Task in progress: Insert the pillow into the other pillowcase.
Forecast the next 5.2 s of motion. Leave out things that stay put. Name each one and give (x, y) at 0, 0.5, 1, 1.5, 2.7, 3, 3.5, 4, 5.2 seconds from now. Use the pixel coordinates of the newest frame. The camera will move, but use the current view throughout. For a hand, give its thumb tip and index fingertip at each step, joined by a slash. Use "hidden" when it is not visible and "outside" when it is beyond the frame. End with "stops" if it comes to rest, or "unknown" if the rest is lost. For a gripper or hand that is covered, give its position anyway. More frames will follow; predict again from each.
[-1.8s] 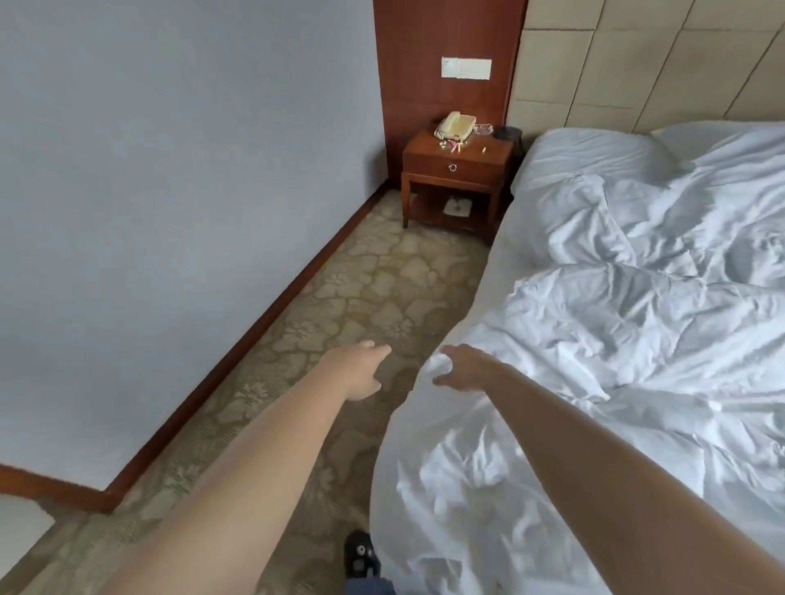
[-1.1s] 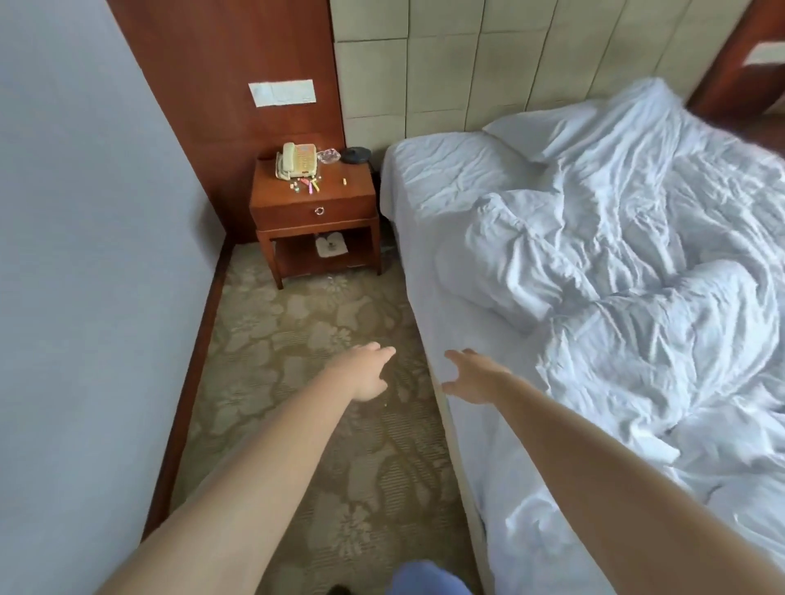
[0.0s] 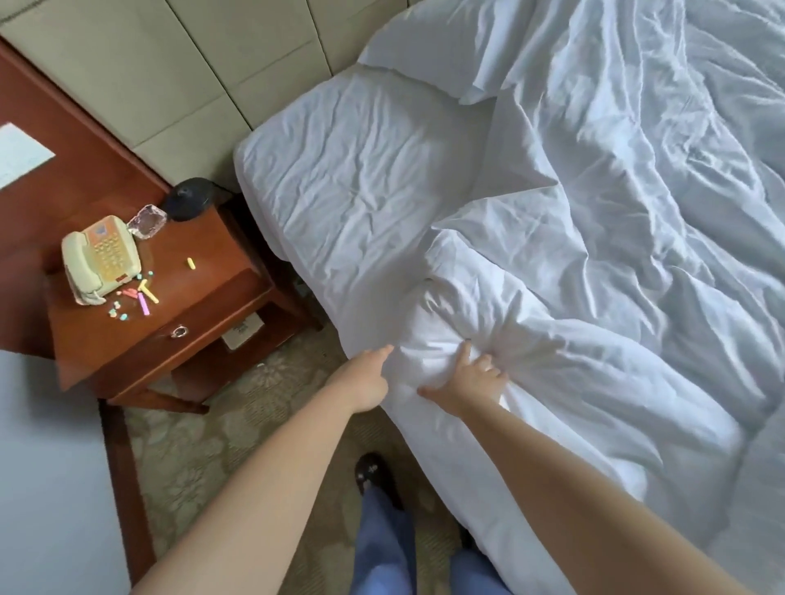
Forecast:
white duvet: (626, 258) (666, 220) (581, 178) (552, 122) (553, 171) (547, 182) (477, 107) (443, 83) (455, 135)
left hand: (376, 375)/(390, 338) (369, 300)/(371, 271) (226, 106)/(242, 130) (253, 57)/(267, 21) (296, 54)/(302, 100) (264, 90)/(274, 86) outside (183, 93)/(200, 111) (236, 104)/(241, 82)
right hand: (421, 390)/(471, 344) (444, 246)/(437, 269) (290, 17)/(304, 53) (348, 60)/(348, 88) (226, 96)/(217, 80) (314, 49)/(336, 99) outside (242, 91)/(255, 102) (277, 114)/(302, 111)

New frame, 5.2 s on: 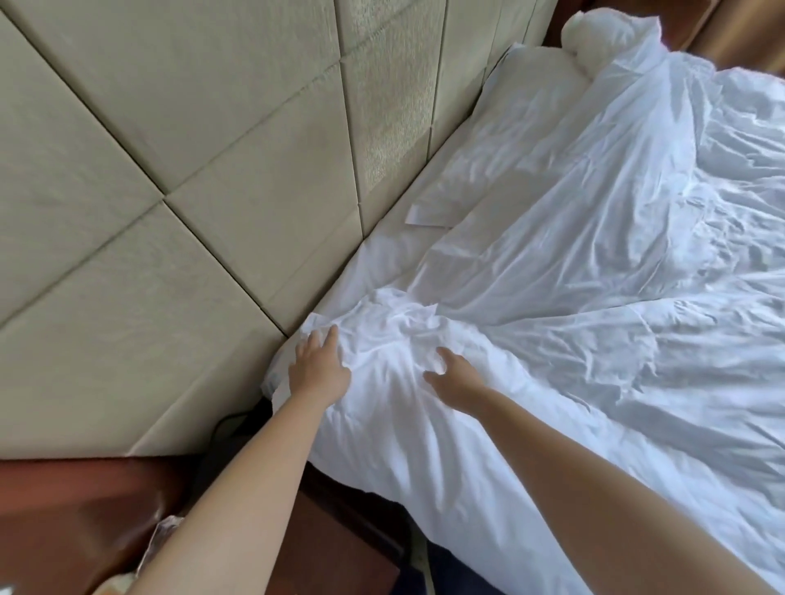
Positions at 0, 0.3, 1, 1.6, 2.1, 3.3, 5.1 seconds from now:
white duvet: (626, 331) (678, 332) (678, 332) (678, 332) (678, 332) hidden hidden
left hand: (344, 362)/(329, 321) (401, 364)/(402, 318) outside outside outside unknown
right hand: (427, 370)/(439, 345) (481, 390)/(500, 345) outside outside outside unknown

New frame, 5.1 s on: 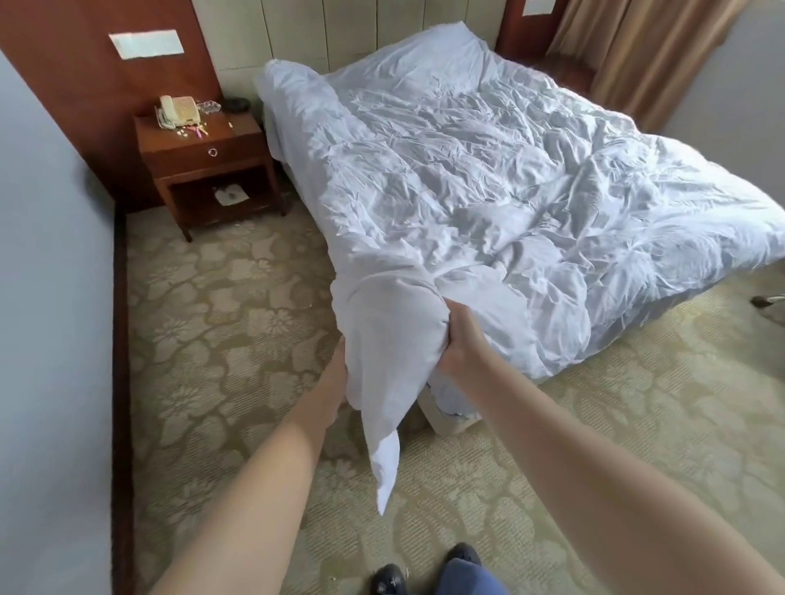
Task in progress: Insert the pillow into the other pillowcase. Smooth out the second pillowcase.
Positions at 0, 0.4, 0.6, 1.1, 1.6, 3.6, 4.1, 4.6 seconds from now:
white duvet: (491, 202) (496, 197) (502, 208) (524, 233) (524, 239) (540, 203) (551, 181) (593, 166)
left hand: (351, 340)/(368, 355) (360, 282)/(391, 290) (394, 327)/(392, 326) (372, 430)/(354, 405) (381, 397)/(363, 372) unknown

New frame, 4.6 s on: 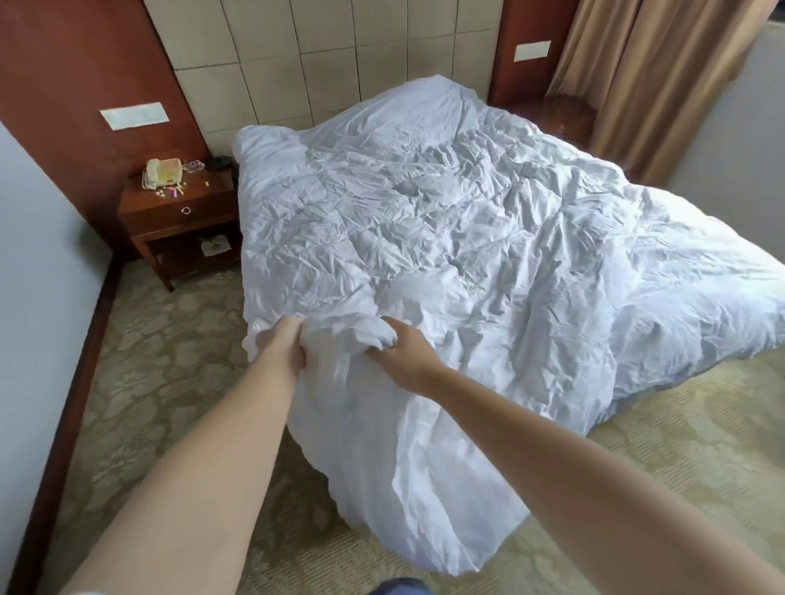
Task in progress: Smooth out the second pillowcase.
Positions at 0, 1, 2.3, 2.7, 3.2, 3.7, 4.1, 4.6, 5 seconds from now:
white duvet: (454, 264) (519, 237) (534, 239) (520, 255) (513, 256) (513, 248) stops
left hand: (316, 316)/(307, 325) (632, 270)/(617, 265) (560, 301)/(553, 293) (612, 397)/(598, 366) (641, 399)/(602, 374) (632, 379)/(609, 360) (643, 344)/(619, 323) (576, 394)/(553, 396) (513, 432)/(479, 433)
right hand: (366, 346)/(367, 337) (660, 272)/(642, 301) (673, 243)/(661, 254) (669, 323)/(653, 315) (679, 327)/(666, 317) (677, 340)/(657, 316) (708, 300)/(684, 274) (663, 336)/(643, 313) (598, 408)/(586, 385)

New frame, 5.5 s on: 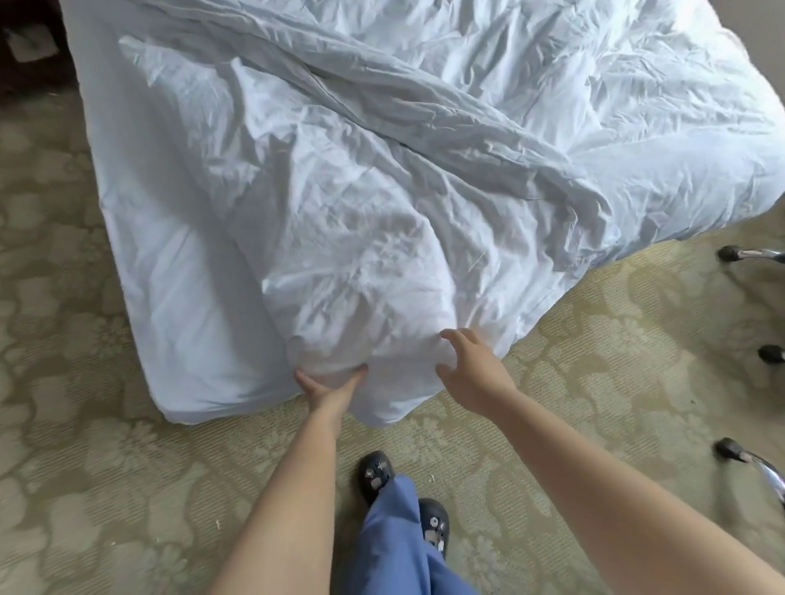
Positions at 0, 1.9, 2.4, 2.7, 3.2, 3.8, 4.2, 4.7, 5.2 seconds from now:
white duvet: (429, 135) (372, 97) (396, 69) stops
left hand: (367, 368)/(299, 367) (192, 391)/(186, 376) (219, 397)/(221, 337) (306, 371)/(311, 301) (197, 341)/(189, 260) outside outside outside outside
right hand: (444, 362)/(442, 326) (274, 465)/(283, 436) (302, 438)/(331, 382) (409, 398)/(438, 330) (338, 336)/(369, 245) outside outside outside outside

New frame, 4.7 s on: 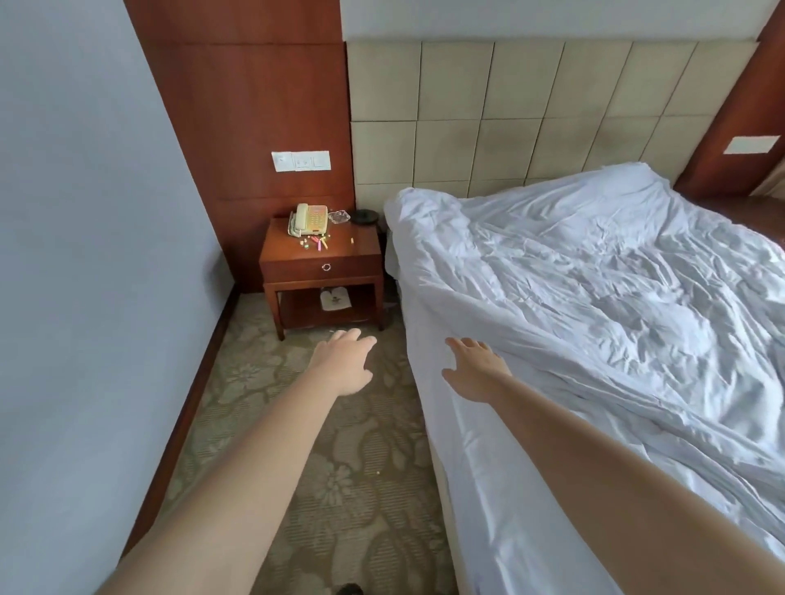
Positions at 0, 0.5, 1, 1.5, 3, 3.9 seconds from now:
white duvet: (613, 319) (613, 319) (613, 319) (613, 319) (531, 221) (503, 195)
left hand: (369, 369)/(374, 332) (377, 265)/(389, 250) (380, 220)/(394, 214) (386, 207)/(401, 209) (433, 215)/(461, 209) (429, 195)/(447, 189)
right hand: (444, 367)/(445, 336) (417, 271)/(421, 259) (409, 219)/(413, 214) (401, 218)/(409, 215) (453, 233)/(475, 223) (435, 198)/(430, 196)

